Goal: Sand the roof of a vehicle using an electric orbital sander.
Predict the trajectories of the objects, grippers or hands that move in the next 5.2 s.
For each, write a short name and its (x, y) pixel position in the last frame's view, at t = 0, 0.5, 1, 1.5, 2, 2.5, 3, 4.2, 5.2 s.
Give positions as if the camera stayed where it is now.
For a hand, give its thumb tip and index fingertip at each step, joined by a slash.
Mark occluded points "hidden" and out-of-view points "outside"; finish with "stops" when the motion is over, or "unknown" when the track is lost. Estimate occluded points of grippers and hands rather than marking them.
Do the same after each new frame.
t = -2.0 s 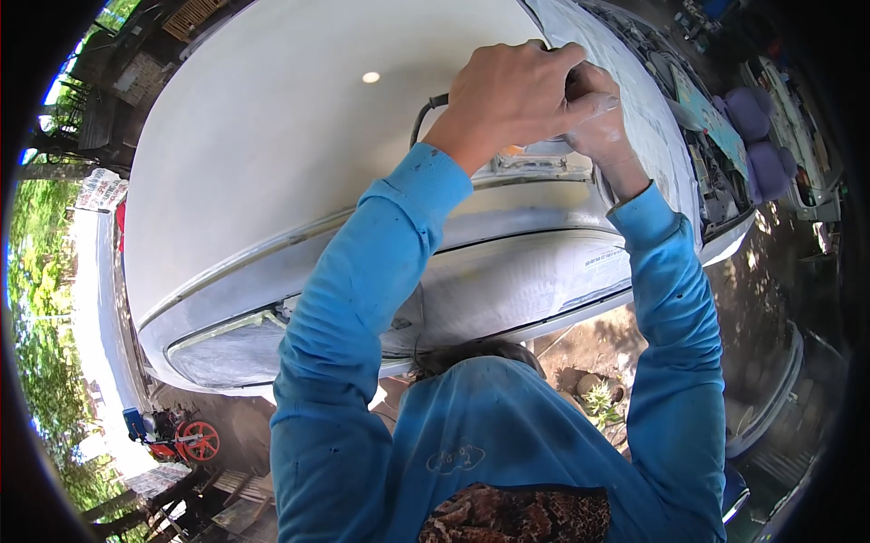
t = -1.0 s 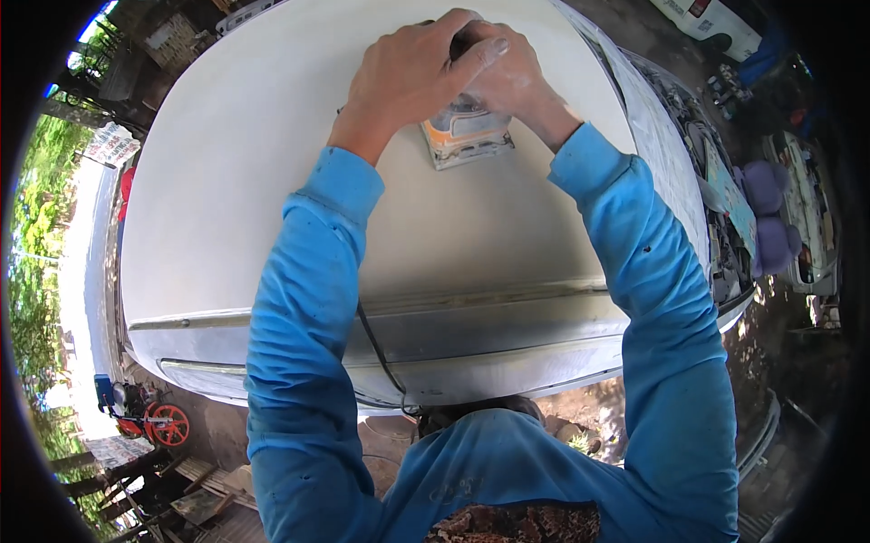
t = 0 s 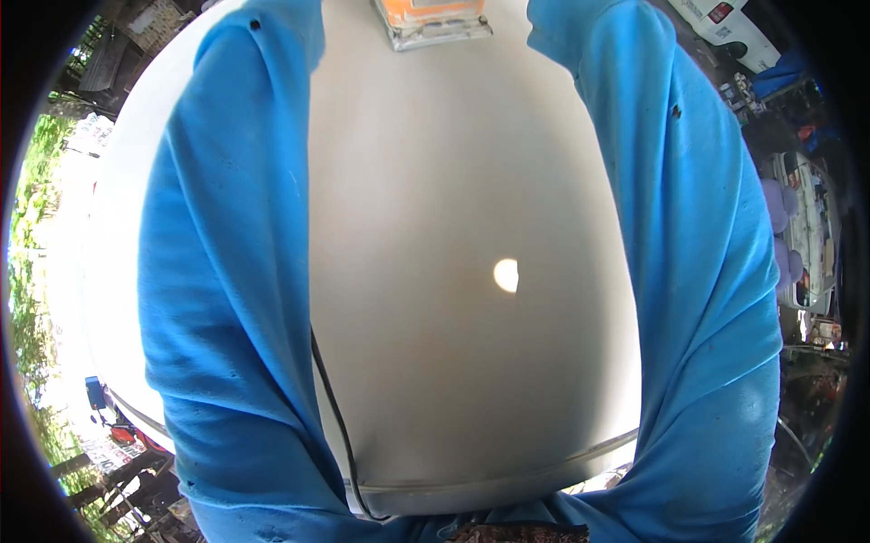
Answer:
orange and grey corded electric sander: (431, 16) (467, 95) (568, 254) (507, 208) (147, 228) (222, 100) (563, 42) outside (589, 17)
left hand: outside outside (701, 248)/(619, 165) (564, 190)/(560, 87) (129, 187)/(108, 169) (232, 53)/(207, 39) (591, 9)/outside outside (612, 0)/outside
right hand: outside (420, 17)/outside (560, 159)/(570, 117) (694, 270)/(697, 241) (667, 406)/(677, 395) (657, 417)/(668, 407) (657, 416)/(665, 408) (640, 431)/(645, 424) (631, 444)/(641, 437)

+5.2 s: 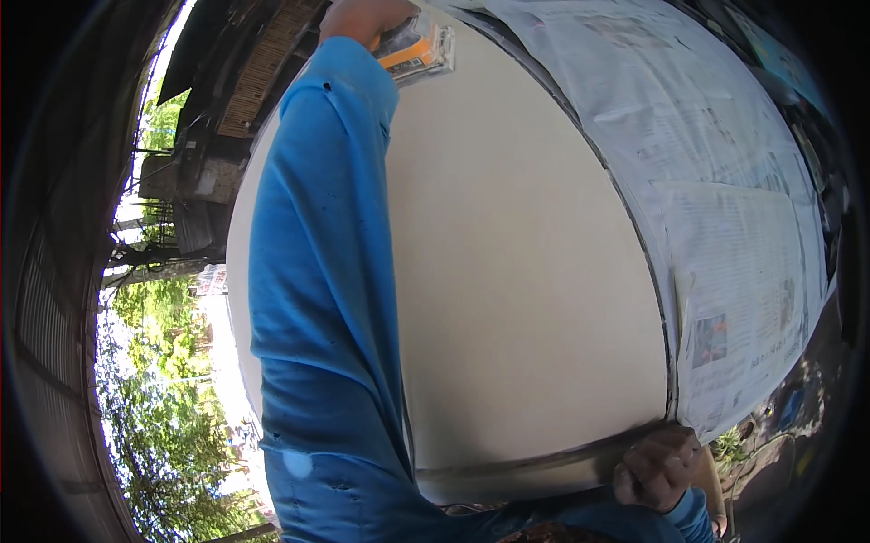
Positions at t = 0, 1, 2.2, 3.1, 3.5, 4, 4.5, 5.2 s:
orange and grey corded electric sander: (409, 41) (310, 115) (390, 63) (400, 39) (405, 35) (422, 42) (484, 112) (511, 151)
left hand: (400, 11)/(388, 15) (306, 87)/(282, 81) (393, 33)/(374, 13) (400, 16)/outside (410, 9)/outside (427, 12)/outside (483, 92)/(460, 24) (516, 130)/(495, 48)

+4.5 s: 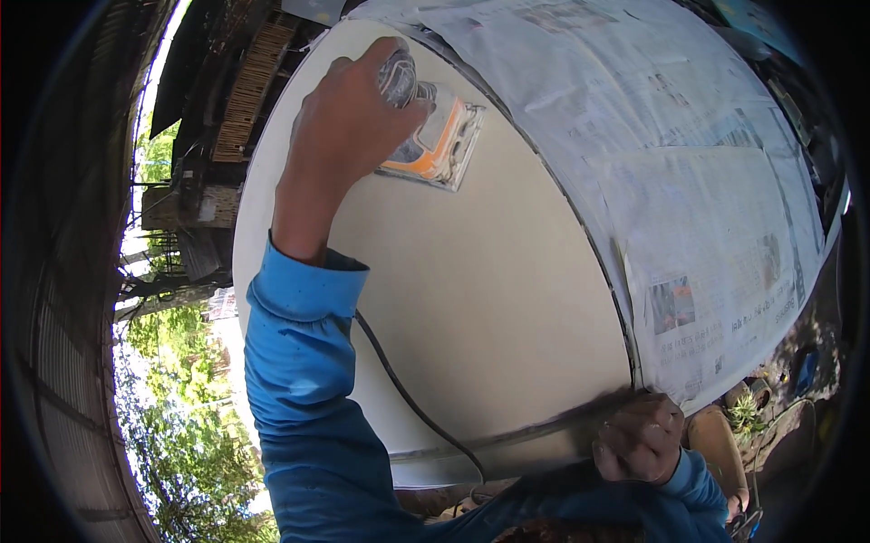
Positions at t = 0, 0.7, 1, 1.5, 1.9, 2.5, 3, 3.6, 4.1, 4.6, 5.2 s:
orange and grey corded electric sander: (421, 122) (445, 154) (519, 244) (515, 250) (559, 284) (576, 327) (500, 407) (451, 415) (470, 383) (357, 415) (308, 432)
left hand: (416, 105)/(389, 48) (444, 135)/(416, 66) (503, 227)/(501, 137) (506, 235)/(502, 145) (537, 279)/(577, 203) (564, 326)/(605, 245) (479, 408)/(499, 365) (437, 410)/(410, 372) (462, 381)/(427, 329) (348, 423)/(306, 390) (301, 438)/(273, 421)
right hand: (600, 438)/(607, 436) (601, 428)/(607, 421) (601, 424)/(604, 419) (599, 419)/(604, 419) (596, 418)/(604, 415) (599, 419)/(604, 417) (613, 412)/(618, 408) (606, 405)/(611, 398) (452, 422)/(453, 341) (371, 434)/(347, 392) (332, 449)/(306, 415)

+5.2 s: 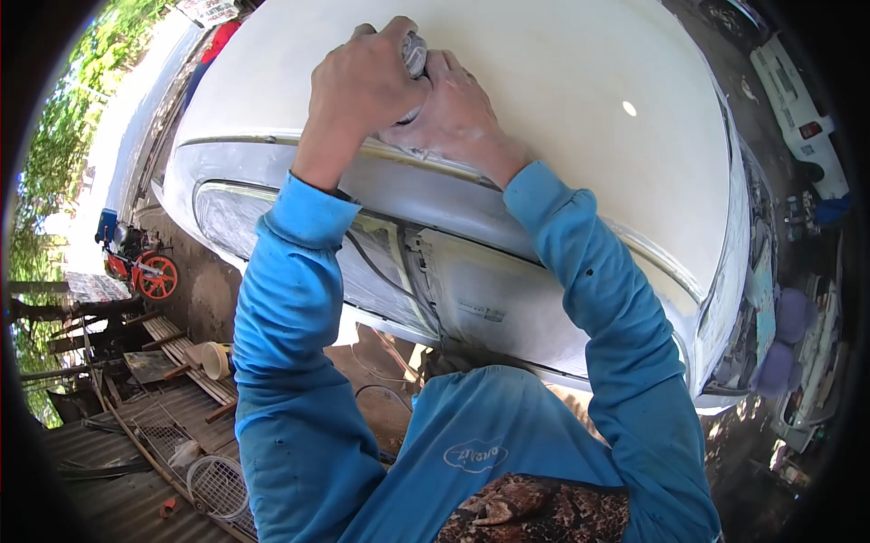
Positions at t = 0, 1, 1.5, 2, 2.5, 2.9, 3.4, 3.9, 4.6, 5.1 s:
orange and grey corded electric sander: (411, 84) (623, 168) (658, 199) (386, 103) (343, 84) (587, 109) (718, 211) (649, 53) outside (656, 100)
left hand: (414, 77)/(406, 27) (689, 197)/(705, 152) (718, 233)/(734, 202) (397, 71)/(383, 18) (343, 41)/(337, 9) (655, 110)/(666, 64) (563, 42)/(560, 18) (410, 23)/(403, 8) (423, 26)/(419, 7) (424, 25)/(419, 9)
right hand: (385, 132)/(420, 71) (629, 204)/(653, 156) (661, 242)/(686, 206) (370, 123)/(366, 75) (328, 107)/(336, 70) (608, 134)/(622, 102) (719, 212)/(740, 201) (642, 41)/(657, 41) outside (651, 101)/(668, 92)

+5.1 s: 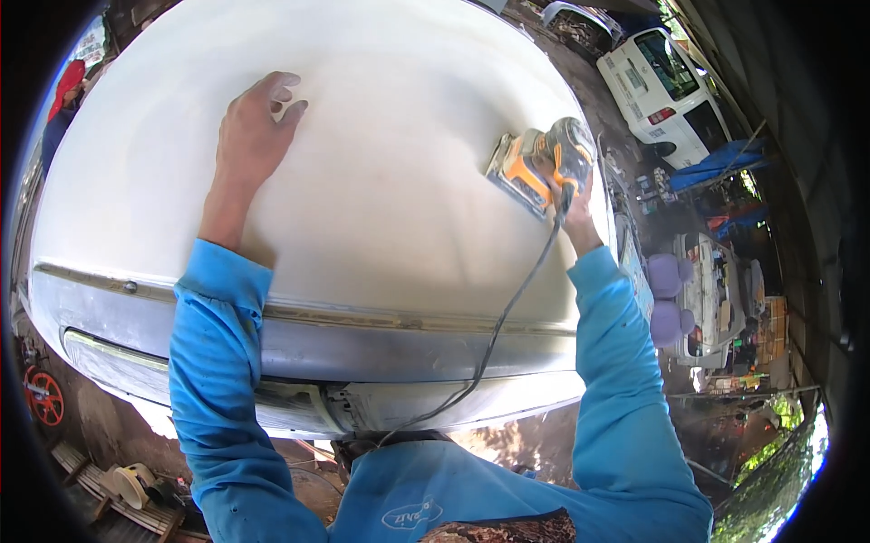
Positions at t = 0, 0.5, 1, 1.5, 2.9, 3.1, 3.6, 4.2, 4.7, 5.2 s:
orange and grey corded electric sander: (541, 166) (534, 139) (553, 121) (586, 247) (605, 241) (607, 279) (593, 170) (592, 187) (599, 278) (569, 157)
left hand: (299, 105)/(293, 81) (318, 114)/(314, 87) (306, 114)/(302, 87) (305, 114)/(304, 89) (343, 138)/(335, 101) (345, 141)/(338, 104) (339, 146)/(335, 107) (336, 144)/(332, 107) (342, 143)/(336, 105) (348, 141)/(339, 104)
right hand: (537, 169)/(553, 155) (531, 139)/(545, 127) (547, 113)/(563, 110) (582, 255)/(593, 235) (558, 157)/(553, 147) (583, 177)/(575, 168) (608, 176)/(589, 168) (608, 195)/(600, 183) (610, 235)/(608, 222) (585, 163)/(581, 147)

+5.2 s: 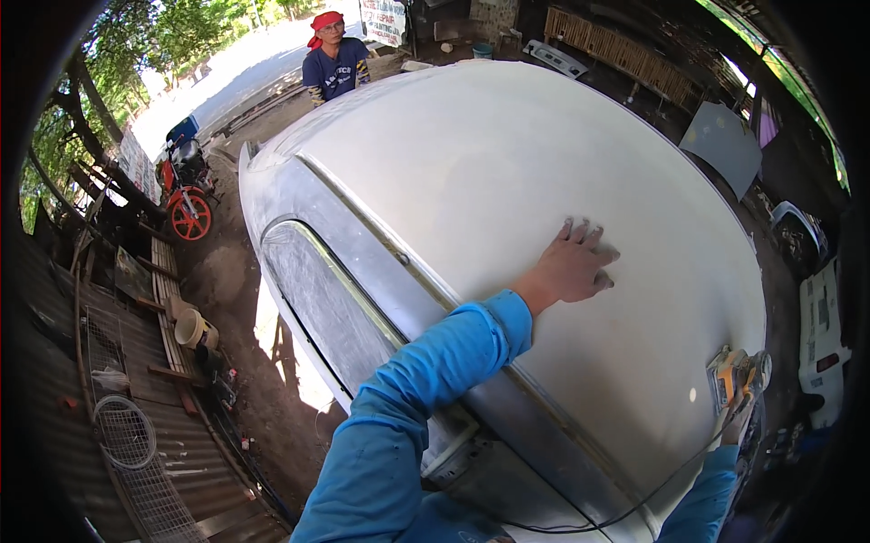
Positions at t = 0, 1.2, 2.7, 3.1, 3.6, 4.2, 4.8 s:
orange and grey corded electric sander: (735, 380) (702, 378) (707, 395) (729, 302) (703, 359) (665, 422) (706, 427)
left hand: (607, 285)/(614, 253) (610, 284)/(616, 252) (597, 274)/(608, 246) (595, 272)/(608, 245) (607, 271)/(620, 242) (658, 409)/(704, 376) (722, 423)/(733, 401)
right hand: (743, 390)/(748, 376) (707, 381)/(741, 351) (705, 406)/(746, 389) (726, 292)/(760, 291) (695, 350)/(740, 341) (656, 440)/(715, 392) (750, 388)/(746, 371)

